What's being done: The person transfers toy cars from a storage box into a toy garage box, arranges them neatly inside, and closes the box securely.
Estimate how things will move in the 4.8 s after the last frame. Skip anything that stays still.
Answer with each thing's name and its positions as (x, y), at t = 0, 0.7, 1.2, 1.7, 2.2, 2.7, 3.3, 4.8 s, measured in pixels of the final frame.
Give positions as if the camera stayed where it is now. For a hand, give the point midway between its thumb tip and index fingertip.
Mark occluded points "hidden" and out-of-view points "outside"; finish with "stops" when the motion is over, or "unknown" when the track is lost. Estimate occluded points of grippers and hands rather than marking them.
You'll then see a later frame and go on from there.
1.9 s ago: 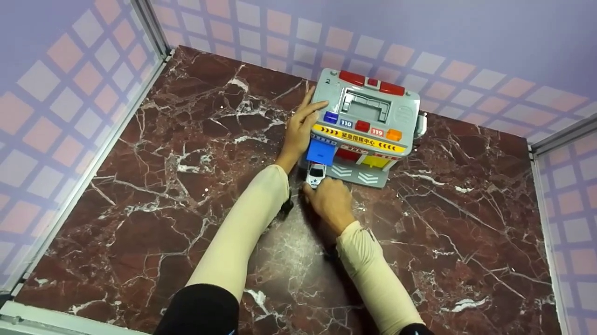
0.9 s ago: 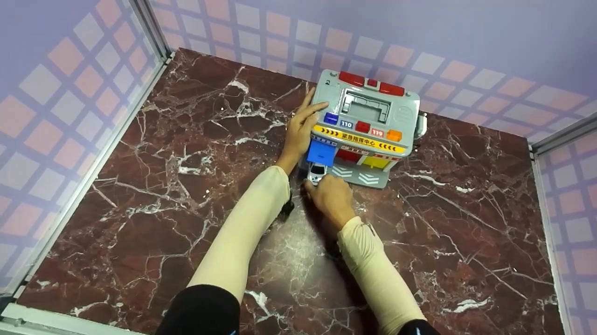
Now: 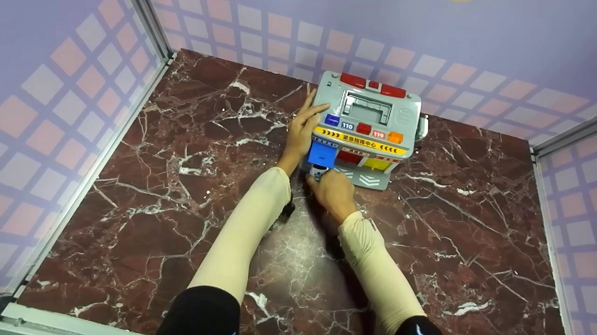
right hand: (314, 180) (314, 176) (314, 173) (313, 171) (315, 167) (315, 165) (318, 163) (321, 163)

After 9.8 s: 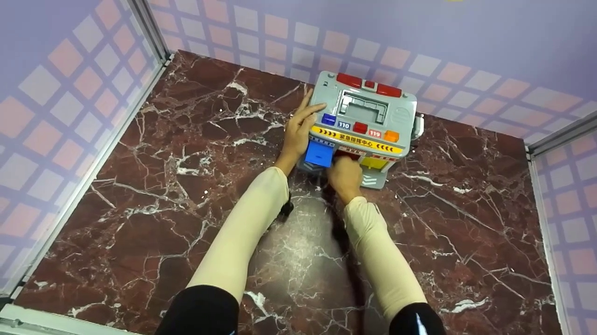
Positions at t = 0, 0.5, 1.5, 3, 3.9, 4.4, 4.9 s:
right hand: (329, 163) (328, 163) (326, 134) (332, 131) stops

